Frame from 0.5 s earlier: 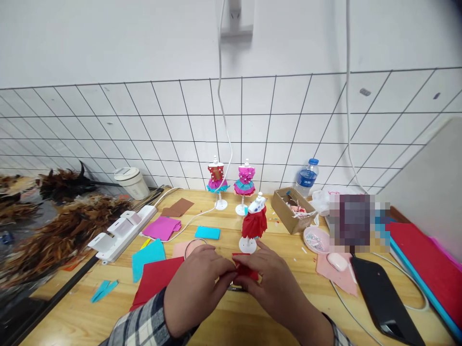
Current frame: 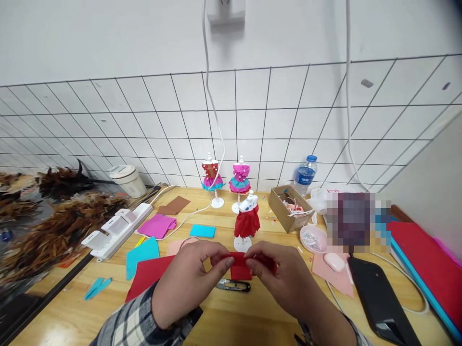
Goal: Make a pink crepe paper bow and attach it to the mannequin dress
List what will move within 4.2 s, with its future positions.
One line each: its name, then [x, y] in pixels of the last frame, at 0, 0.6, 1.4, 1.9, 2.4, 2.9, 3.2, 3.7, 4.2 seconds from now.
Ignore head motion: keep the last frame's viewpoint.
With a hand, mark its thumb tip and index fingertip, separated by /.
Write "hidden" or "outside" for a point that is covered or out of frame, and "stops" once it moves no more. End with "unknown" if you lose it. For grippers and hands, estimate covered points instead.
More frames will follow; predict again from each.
red crepe paper strip: [240, 259] [213, 279] [207, 304] [212, 294] [220, 311] [217, 313] [217, 315] [222, 295] [219, 298]
left hand: [234, 258]/[228, 268] [210, 290]/[217, 265] [206, 293]/[201, 298] [205, 286]/[208, 292] [213, 298]/[216, 305] [211, 296]/[214, 303] [211, 296]/[211, 310] [221, 301]/[224, 284] [223, 304]/[221, 313]
right hand: [248, 263]/[245, 264] [217, 289]/[221, 291] [204, 304]/[208, 306] [216, 288]/[214, 297] [210, 297]/[217, 297] [215, 291]/[216, 288] [210, 302]/[215, 294] [227, 281]/[227, 284] [220, 291]/[222, 291]

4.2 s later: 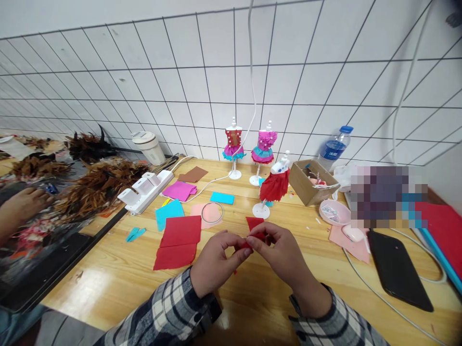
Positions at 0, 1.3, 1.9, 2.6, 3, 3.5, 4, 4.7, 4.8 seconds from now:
red crepe paper strip: [246, 245] [264, 246] [282, 233] [300, 197] [309, 192] [304, 189] [302, 190] [302, 191] [309, 194]
mini mannequin in red dress: [275, 185] [275, 185] [275, 185] [275, 185] [274, 186] [279, 187] [275, 192] [277, 201] [278, 199]
left hand: [251, 250]/[247, 257] [242, 248]/[246, 252] [261, 229]/[266, 237] [284, 178]/[298, 143] [296, 170]/[290, 162] [295, 188]/[296, 160] [288, 188]/[290, 167] [293, 204]/[287, 183] [290, 201]/[288, 179]
right hand: [248, 240]/[249, 241] [271, 256]/[267, 222] [265, 233]/[273, 233] [296, 198]/[292, 192] [293, 190]/[293, 190] [292, 186]/[305, 183] [292, 189]/[299, 183] [298, 192]/[296, 193] [303, 193]/[303, 193]

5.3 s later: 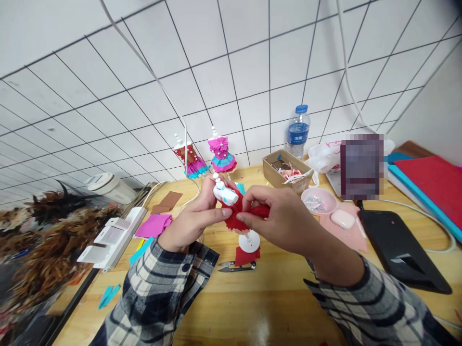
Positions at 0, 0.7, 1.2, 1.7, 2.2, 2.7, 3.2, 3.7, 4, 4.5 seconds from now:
red crepe paper strip: [254, 210] [256, 206] [261, 206] [256, 200] [256, 198] [258, 202] [262, 225] [264, 246] [259, 231] [234, 206]
mini mannequin in red dress: [235, 210] [234, 216] [236, 220] [231, 203] [234, 208] [239, 223] [239, 258] [235, 290] [235, 255] [232, 217]
left hand: [232, 208]/[230, 189] [234, 221]/[224, 197] [238, 223]/[228, 200] [231, 203]/[224, 188] [235, 208]/[222, 190] [240, 230]/[231, 210] [238, 255]/[236, 244] [243, 270]/[226, 257] [231, 219]/[215, 173] [220, 227]/[217, 206]
right hand: [242, 215]/[247, 217] [249, 212]/[248, 212] [255, 212]/[252, 210] [240, 209]/[241, 207] [248, 203]/[246, 203] [247, 213]/[244, 210] [251, 249]/[250, 233] [257, 288]/[234, 258] [256, 272]/[235, 225] [233, 224]/[239, 193]

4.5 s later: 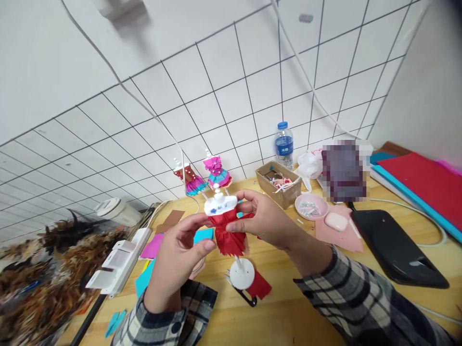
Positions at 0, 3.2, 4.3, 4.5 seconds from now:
red crepe paper strip: [225, 219] [221, 241] [214, 240] [209, 245]
mini mannequin in red dress: [227, 229] [222, 257] [212, 254] [210, 260]
left hand: [214, 238]/[212, 220] [202, 249]/[204, 238] unknown
right hand: [224, 234]/[230, 207] [223, 244]/[218, 237] [218, 243]/[215, 244] [218, 246]/[214, 246]

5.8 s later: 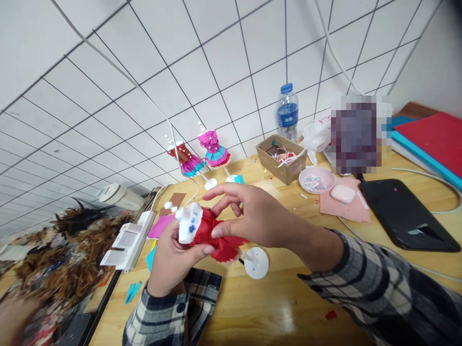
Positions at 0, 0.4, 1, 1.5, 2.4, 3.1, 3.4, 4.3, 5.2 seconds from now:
red crepe paper strip: [208, 229] [182, 223] [187, 226] [191, 226] [200, 228] [201, 231] [205, 246] [217, 233] hidden
mini mannequin in red dress: [212, 234] [186, 225] [188, 228] [193, 228] [205, 231] [207, 239] [212, 262] [221, 246] [212, 257]
left hand: [211, 249]/[201, 218] [192, 232]/[176, 215] unknown
right hand: [214, 233]/[203, 202] [205, 226]/[197, 221] [200, 227]/[194, 212] [198, 228]/[190, 220] [210, 233]/[207, 216] [206, 232]/[211, 232] [205, 257]/[201, 205] [212, 230]/[214, 209] [204, 240]/[214, 234]

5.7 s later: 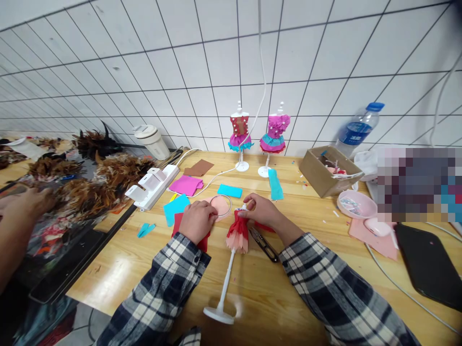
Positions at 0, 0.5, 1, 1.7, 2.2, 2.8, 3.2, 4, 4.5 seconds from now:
thin white tape roll: [219, 206] [216, 190] [232, 202] [231, 210] [219, 208] [218, 211] [216, 224] [201, 202] [206, 212]
left hand: [218, 216]/[219, 217] [214, 200]/[214, 201] [226, 221]/[226, 221] [231, 236]/[243, 232] [224, 236]/[239, 225] [224, 234]/[231, 227] [219, 229]/[224, 228] [202, 212]/[206, 208] [219, 218]/[224, 217]
right hand: [238, 215]/[245, 205] [251, 198]/[250, 189] [245, 215]/[239, 201] [247, 230]/[237, 207] [238, 228]/[236, 215] [235, 224]/[236, 208] [235, 224]/[232, 225] [251, 210]/[249, 213] [249, 216]/[249, 220]

